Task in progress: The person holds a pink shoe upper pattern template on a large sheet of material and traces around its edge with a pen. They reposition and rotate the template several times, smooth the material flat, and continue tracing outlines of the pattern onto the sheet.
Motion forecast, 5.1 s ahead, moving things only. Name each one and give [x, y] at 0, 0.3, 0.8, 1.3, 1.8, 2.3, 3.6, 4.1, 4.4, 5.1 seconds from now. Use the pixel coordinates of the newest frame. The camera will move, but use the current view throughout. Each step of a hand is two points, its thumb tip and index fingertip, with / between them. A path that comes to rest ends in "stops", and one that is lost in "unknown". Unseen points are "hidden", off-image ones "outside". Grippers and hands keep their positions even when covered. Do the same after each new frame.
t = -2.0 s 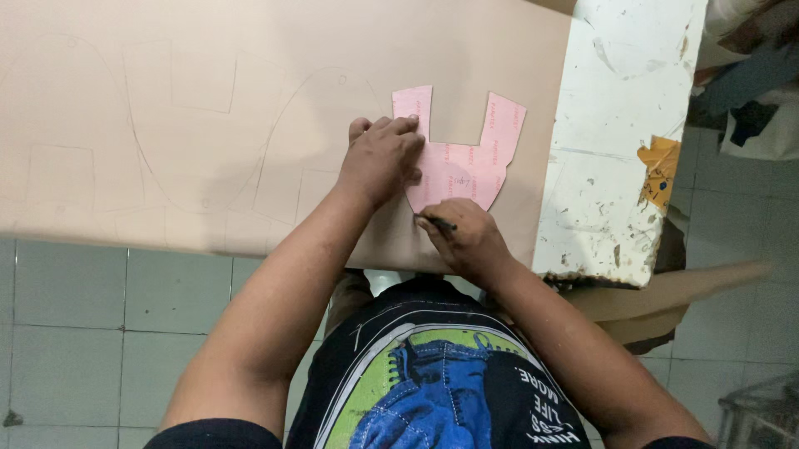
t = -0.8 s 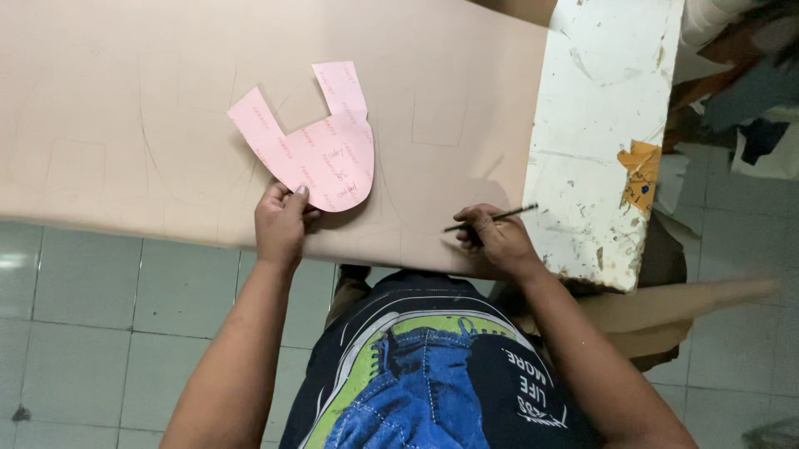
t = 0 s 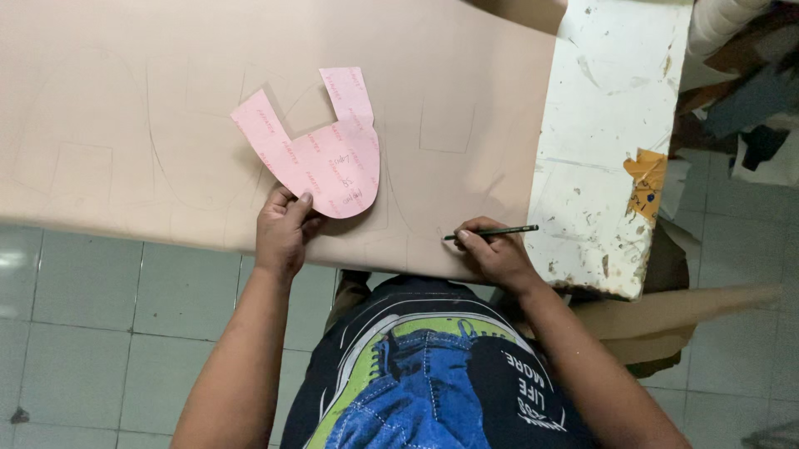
pink shoe upper pattern template: [326, 157] [371, 188] [436, 180] [488, 85] [483, 85] [477, 79] [205, 304] [229, 189] [174, 139] [114, 66]
dark green pen: [492, 232] [513, 209] [531, 187] [553, 100] [550, 92] [548, 86] [301, 226] [278, 131] [209, 79] [151, 19]
left hand: [308, 189]/[310, 184] [335, 211]/[341, 204] [355, 226]/[350, 188] [342, 221]/[344, 204] [330, 224]/[336, 213] [342, 224]/[342, 207] [240, 271]/[257, 263] [185, 315]/[205, 306] [103, 310]/[122, 302] [5, 166]/[4, 146]
right hand: [463, 236]/[459, 237] [498, 223]/[484, 218] [502, 205]/[503, 181] [531, 116]/[538, 105] [529, 106]/[540, 95] [520, 111]/[527, 100] [306, 256]/[294, 247] [270, 157]/[273, 156] [204, 103]/[212, 105] [139, 47]/[156, 49]

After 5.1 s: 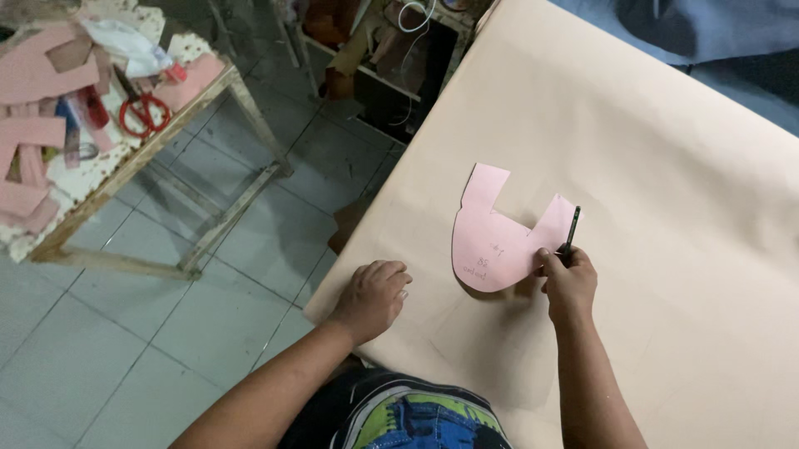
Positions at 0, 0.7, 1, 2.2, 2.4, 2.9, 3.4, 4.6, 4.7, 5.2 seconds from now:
pink shoe upper pattern template: [499, 242] [463, 187] [463, 191] [459, 195] [458, 194] [457, 194] [457, 194] [466, 194] [466, 196] [473, 197]
dark green pen: [569, 239] [523, 183] [528, 185] [512, 191] [512, 190] [510, 189] [511, 187] [460, 146] [446, 165] [443, 131]
left hand: [403, 295]/[409, 279] [421, 173]/[429, 139] [420, 174]/[432, 138] [412, 186]/[428, 160] [410, 187]/[425, 164] [410, 186]/[424, 163] [411, 189]/[425, 165] [438, 219]/[445, 203] [438, 226]/[448, 210] [452, 214]/[453, 188]
right hand: [543, 250]/[548, 252] [503, 196]/[513, 198] [504, 198]/[514, 202] [500, 207]/[517, 205] [499, 205]/[518, 204] [499, 206]/[517, 203] [500, 208]/[516, 205] [448, 166]/[451, 165] [431, 176]/[433, 181] [429, 138]/[437, 150]

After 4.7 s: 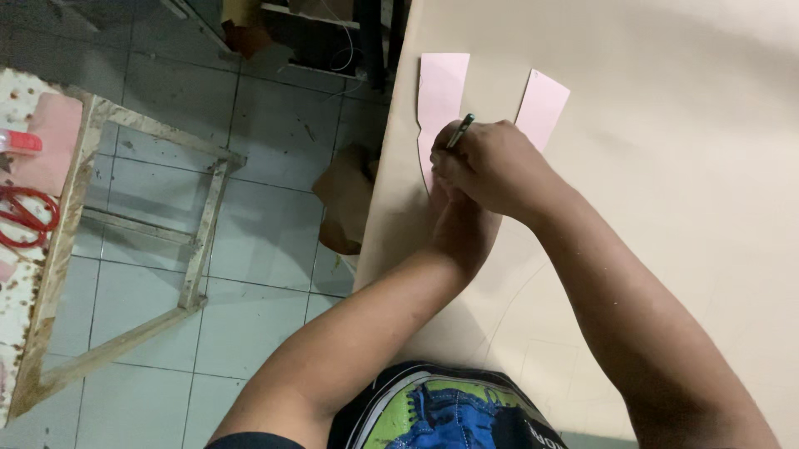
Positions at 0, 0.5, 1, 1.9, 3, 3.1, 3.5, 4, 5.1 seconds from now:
pink shoe upper pattern template: [481, 150] [490, 150] [487, 160] [482, 156] [485, 157] [483, 158] [480, 153] [479, 154] [583, 152]
dark green pen: [456, 137] [435, 85] [474, 24] [554, 101] [558, 207] [529, 232] [459, 211] [547, 144] [656, 239]
left hand: [457, 198]/[463, 173] [470, 180]/[461, 144] [438, 173]/[443, 110] [463, 164]/[480, 115] [458, 158]/[486, 122] [455, 172]/[464, 121] [445, 150]/[450, 127] [425, 141]/[417, 121] [488, 221]/[495, 191]
right hand: [441, 160]/[444, 162] [419, 101]/[434, 112] [449, 23]/[448, 27] [539, 109]/[539, 112] [539, 199]/[547, 195] [512, 225]/[520, 219] [442, 208]/[448, 200] [541, 166]/[530, 161] [620, 237]/[630, 223]

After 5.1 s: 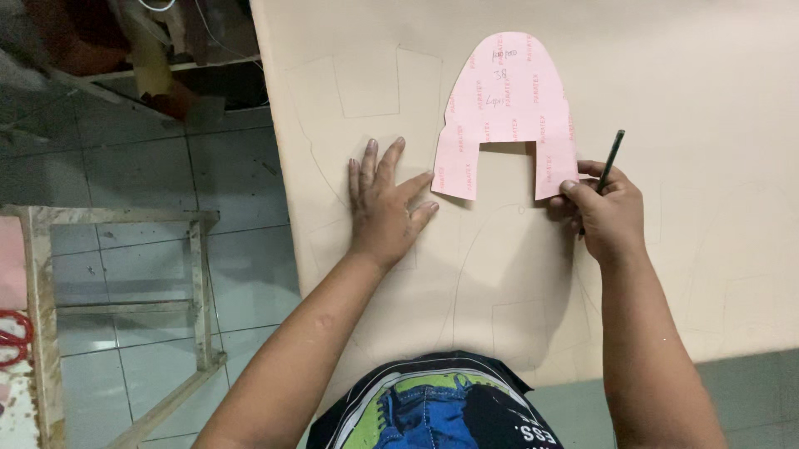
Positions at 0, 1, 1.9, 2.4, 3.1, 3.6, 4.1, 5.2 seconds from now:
pink shoe upper pattern template: [507, 112] [489, 109] [468, 116] stops
dark green pen: [604, 175] [581, 142] [568, 145] [561, 146] [545, 144] [541, 144] [538, 147] [548, 143]
left hand: [434, 211]/[431, 181] [422, 189]/[424, 177] [406, 198]/[412, 177] [405, 203]/[412, 180] stops
right hand: [569, 183]/[576, 166] [549, 159]/[556, 154] [532, 167]/[539, 162] stops

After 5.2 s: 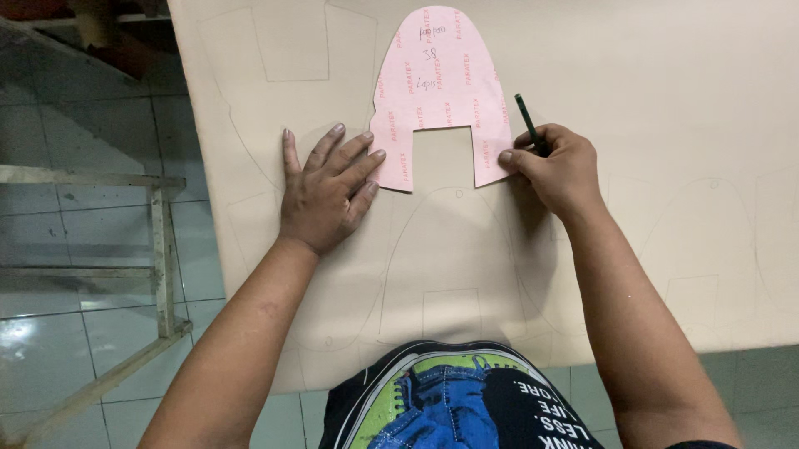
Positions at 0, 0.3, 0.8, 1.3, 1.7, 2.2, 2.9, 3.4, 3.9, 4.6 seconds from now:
dark green pen: [531, 127] [535, 128] [528, 129] [526, 130] [525, 130] [522, 49] [405, 31] [565, 47] [571, 190] [520, 139]
left hand: [373, 186]/[380, 158] [374, 183]/[381, 157] [374, 183]/[382, 157] [378, 185]/[383, 157] [408, 167]/[406, 155] [499, 179]/[478, 118] [494, 177]/[486, 123] [503, 180]/[498, 100] [494, 173]/[480, 96] [426, 133]/[452, 97]
right hand: [506, 154]/[517, 149] [507, 156]/[520, 155] [505, 156]/[516, 157] [505, 159]/[519, 159] [507, 157]/[521, 159] [488, 87]/[485, 91] [384, 50]/[395, 52] [536, 45]/[538, 47] [545, 184]/[550, 178] [496, 135]/[504, 130]

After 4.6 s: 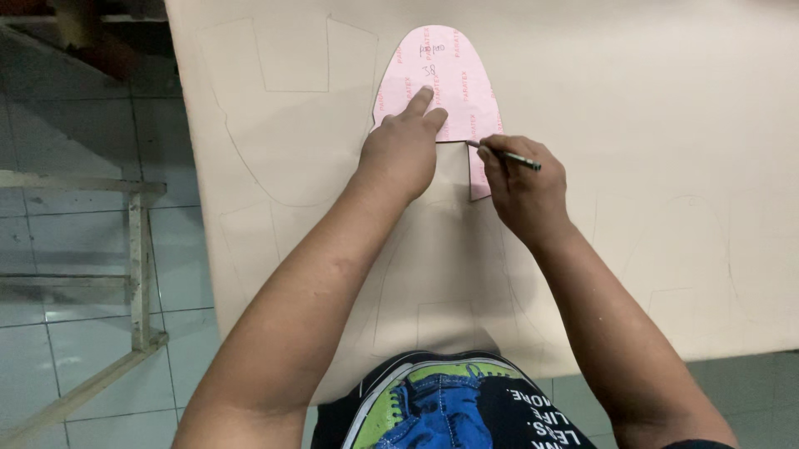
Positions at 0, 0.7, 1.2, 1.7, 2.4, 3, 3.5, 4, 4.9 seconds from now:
pink shoe upper pattern template: [437, 110] [440, 111] [442, 110] [440, 109] [431, 84] [533, 165] [509, 124] stops
dark green pen: [504, 155] [453, 208] [406, 213] [527, 148] [509, 147] [624, 163] [586, 113] [579, 113] [573, 112]
left hand: [413, 146]/[438, 112] [389, 141]/[428, 107] [385, 156]/[424, 109] [400, 167]/[363, 122] [392, 133]/[395, 108] [441, 191]/[453, 157] [446, 117]/[428, 56] [439, 91]/[426, 27] [435, 93]/[434, 35]
right hand: [481, 150]/[488, 145] [431, 207]/[432, 201] [390, 216]/[387, 204] [522, 164]/[517, 145] [500, 158]/[491, 125] [591, 170]/[588, 163] [552, 137]/[563, 138] [549, 139]/[567, 144] [551, 139]/[567, 145]

